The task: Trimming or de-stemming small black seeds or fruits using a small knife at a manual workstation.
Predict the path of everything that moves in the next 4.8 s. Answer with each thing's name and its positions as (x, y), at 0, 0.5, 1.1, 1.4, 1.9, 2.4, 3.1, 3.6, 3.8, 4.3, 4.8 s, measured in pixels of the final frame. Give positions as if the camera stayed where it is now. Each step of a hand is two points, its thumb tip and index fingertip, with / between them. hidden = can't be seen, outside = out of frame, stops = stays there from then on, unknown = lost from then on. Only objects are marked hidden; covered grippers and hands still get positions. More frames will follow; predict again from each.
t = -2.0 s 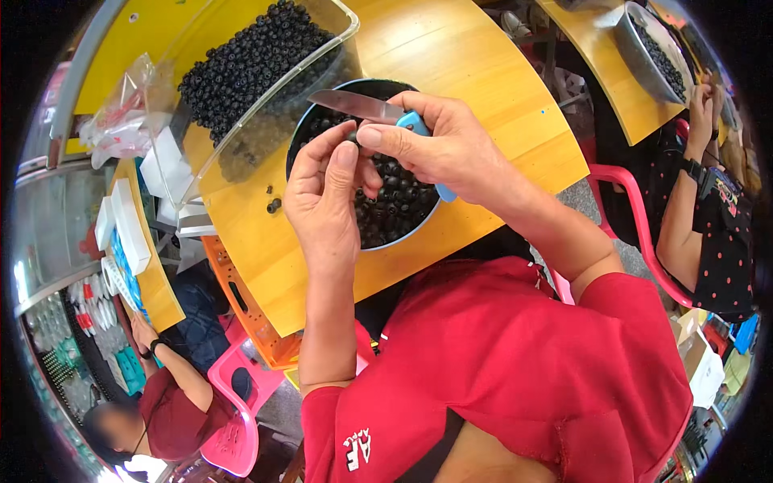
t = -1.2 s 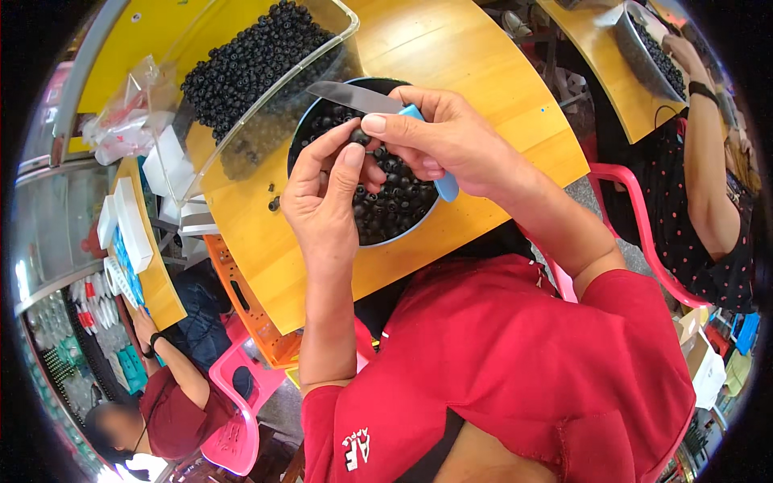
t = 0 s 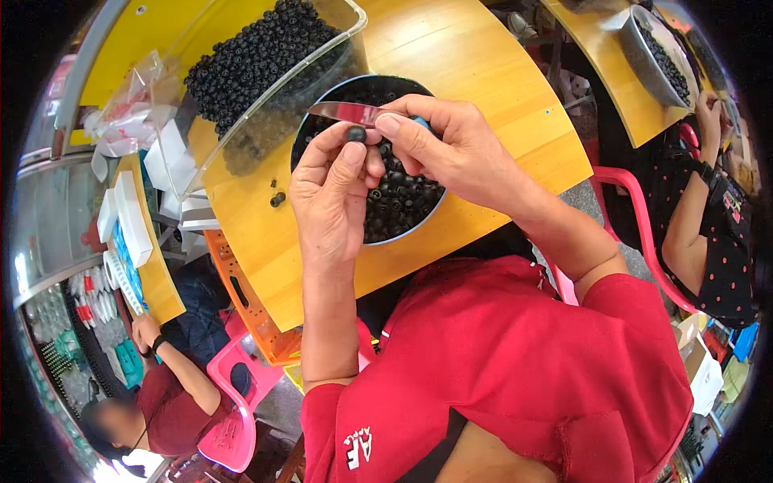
small knife with blue handle: (399, 120) (396, 126) (446, 98) (448, 104) (409, 119) (406, 121) (408, 119) (415, 109) (414, 110) (407, 116) (395, 134)
small round black seed: hidden hidden hidden hidden (352, 152) (362, 139) (362, 139) (365, 139) (366, 139) (368, 139) (365, 149)
left hand: (352, 147)/(351, 122) (347, 150)/(344, 127) (307, 164)/(322, 150) (375, 179)/(369, 166) (333, 152)/(340, 141) (351, 151)/(347, 124) (347, 136)/(356, 122) (373, 138)/(375, 113) (379, 142)/(378, 117) (366, 150)/(368, 124) (363, 154)/(358, 132)
right hand: (386, 118)/(375, 135) (382, 128)/(368, 134) (432, 94)/(411, 108) (437, 103)/(416, 116) (388, 123)/(371, 133) (379, 134)/(373, 132) (380, 135)/(371, 121) (385, 122)/(384, 126) (382, 123)/(384, 126) (395, 115)/(366, 105) (388, 131)/(353, 124)

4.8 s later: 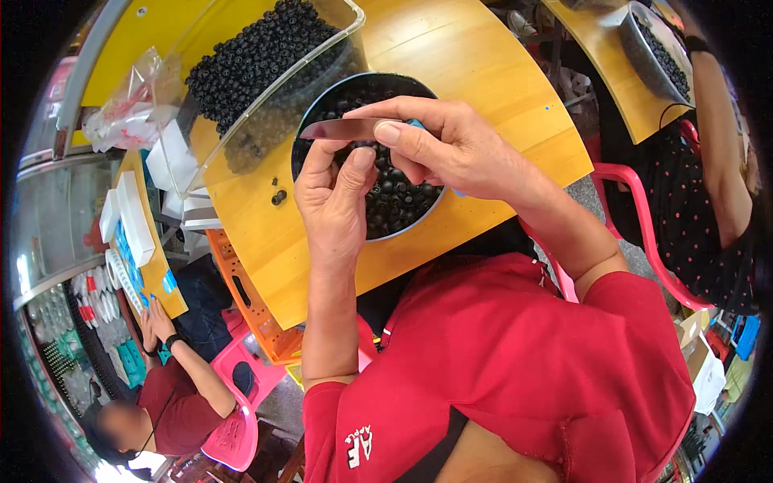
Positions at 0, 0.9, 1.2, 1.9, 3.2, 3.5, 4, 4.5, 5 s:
small knife with blue handle: (394, 129) (424, 109) (422, 109) (405, 114) (389, 129) (391, 130) (391, 131) (434, 89) (438, 97)
left hand: (363, 150)/(357, 128) (372, 178)/(364, 169) (376, 163)/(371, 149) (380, 151)/(364, 131) (363, 150)/(361, 135) (361, 157)/(355, 141) (359, 162)/(354, 144) (300, 151)/(319, 150) (390, 174)/(396, 161)
right hand: (386, 127)/(352, 120) (413, 106)/(389, 112) (403, 114)/(386, 112) (379, 126)/(371, 121) (383, 129)/(348, 117) (385, 132)/(344, 125) (380, 135)/(360, 140) (429, 86)/(394, 87) (429, 93)/(399, 99)

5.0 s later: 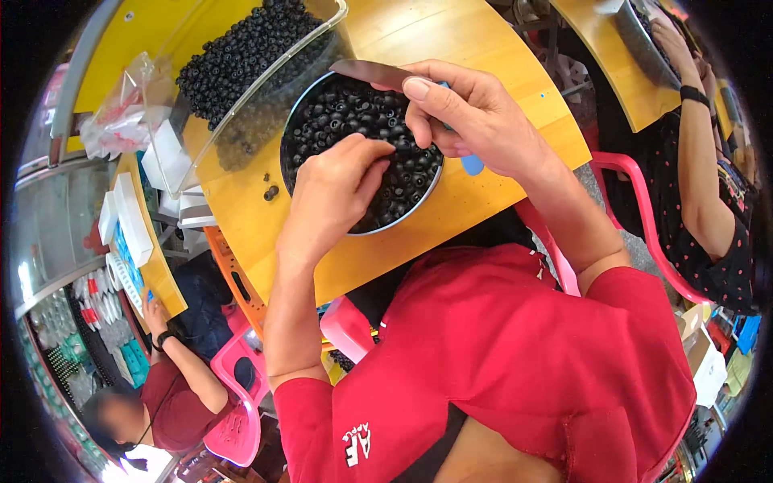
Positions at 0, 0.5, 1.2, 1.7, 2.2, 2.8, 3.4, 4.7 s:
small knife with blue handle: (425, 86) (392, 95) (398, 87) (399, 86) (385, 112) (379, 113) (424, 82) (410, 87)
left hand: (381, 166)/(387, 153) (340, 145)/(347, 118) (357, 138)/(350, 105) (362, 138)/(348, 111) (347, 137)/(341, 118) (347, 141)/(340, 118) (330, 144)/(344, 139) (372, 135)/(362, 108)
right hand: (415, 82)/(386, 90) (366, 120)/(349, 98) (362, 118)/(346, 77) (368, 115)/(351, 83) (375, 109)/(340, 91) (370, 105)/(336, 110) (417, 74)/(382, 80) (373, 108)/(362, 76)

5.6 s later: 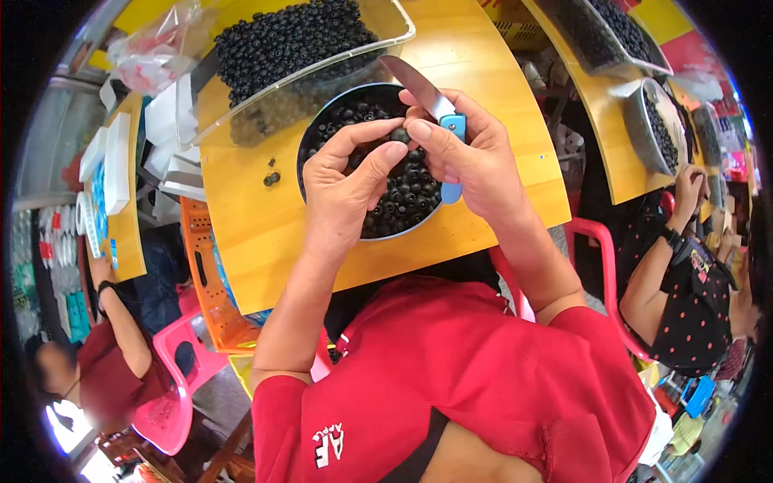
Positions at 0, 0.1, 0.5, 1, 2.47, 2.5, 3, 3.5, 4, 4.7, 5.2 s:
small knife with blue handle: (447, 115) (447, 114) (450, 113) (427, 130) (448, 111) (452, 111) (460, 118) (426, 122) (433, 113) (439, 111) (446, 110)
small round black seed: hidden hidden hidden hidden hidden hidden hidden (368, 147) (386, 144) (386, 146) (327, 139)
left hand: (398, 145)/(396, 125) (398, 144)/(395, 121) (399, 149)/(398, 123) (394, 142)/(392, 126) (224, 339)/(218, 340) (211, 319)/(203, 314) (378, 209)/(375, 196) (364, 164)/(356, 129) (382, 159)/(376, 134) (381, 160)/(382, 136) (320, 139)/(335, 114)
right hand: (421, 127)/(408, 97) (420, 126)/(409, 96) (423, 123)/(411, 93) (426, 130)/(402, 108) (448, 98)/(420, 81) (453, 98)/(426, 80) (462, 110)/(433, 90) (400, 131)/(394, 88) (400, 136)/(400, 90) (403, 129)/(404, 86) (422, 114)/(410, 85)

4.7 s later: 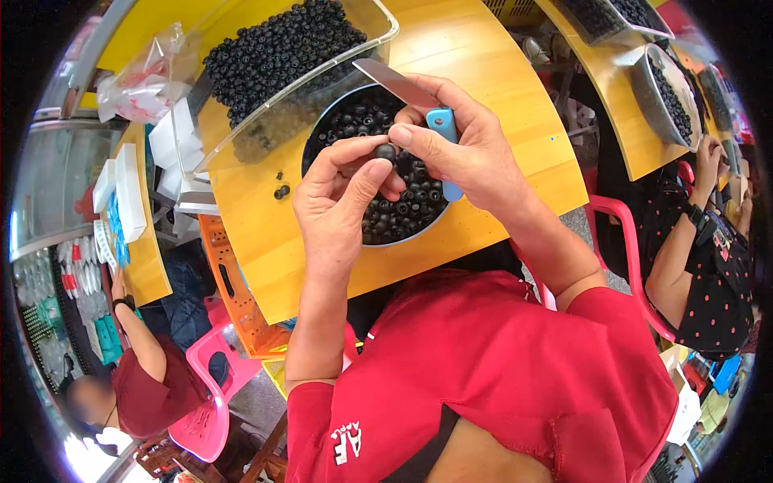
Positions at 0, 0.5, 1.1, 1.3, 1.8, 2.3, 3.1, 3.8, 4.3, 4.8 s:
small knife with blue handle: (435, 109) (442, 106) (451, 113) (432, 127) (428, 124) (426, 125) (436, 119) (431, 125) (419, 134) (423, 127)
small round black seed: (385, 152) (323, 154) hidden hidden hidden hidden hidden hidden hidden hidden
small round black seed: hidden hidden hidden (390, 164) (386, 153) (359, 160) (313, 173) hidden hidden hidden
left hand: (382, 167)/(380, 141) (316, 155)/(327, 127) (396, 194)/(395, 179) (389, 176)/(383, 155) (391, 166)/(383, 142) (392, 158)/(390, 140) (300, 147)/(313, 143) (386, 173)/(375, 153) stops
right hand: (399, 134)/(396, 86) (417, 115)/(402, 84) (424, 124)/(408, 99) (406, 143)/(388, 113) (406, 141)/(387, 113) (396, 140)/(382, 117) (417, 127)/(389, 114) (404, 137)/(389, 121) (396, 144)/(373, 133) (401, 134)/(379, 124)

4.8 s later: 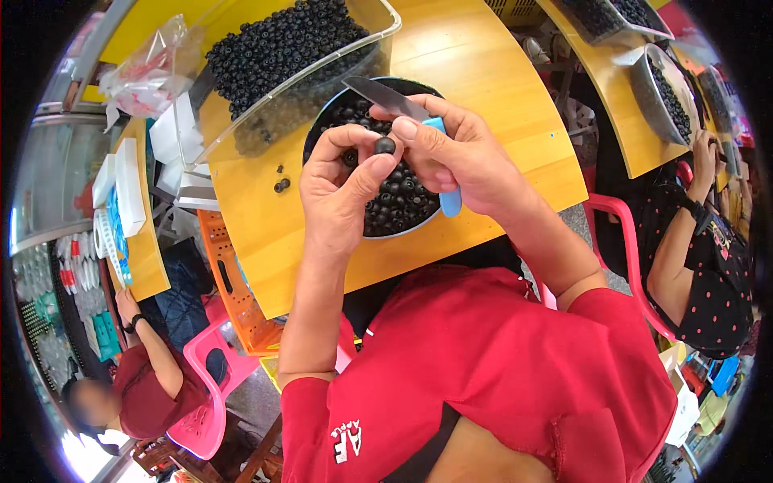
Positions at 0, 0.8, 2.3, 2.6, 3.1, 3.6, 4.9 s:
small round black seed: hidden hidden (382, 157) (385, 151) (356, 148) (357, 153) (370, 148)
left hand: (389, 160)/(373, 139) (374, 153)/(367, 133) (379, 171)/(374, 149) (386, 164)/(380, 142) (358, 158)/(350, 145) (363, 159)/(347, 137) (369, 156)/(368, 130)
right hand: (402, 124)/(381, 115) (397, 132)/(375, 114) (389, 140)/(380, 117) (396, 136)/(381, 119) (397, 131)/(380, 112) (389, 136)/(375, 109) (407, 111)/(377, 94)

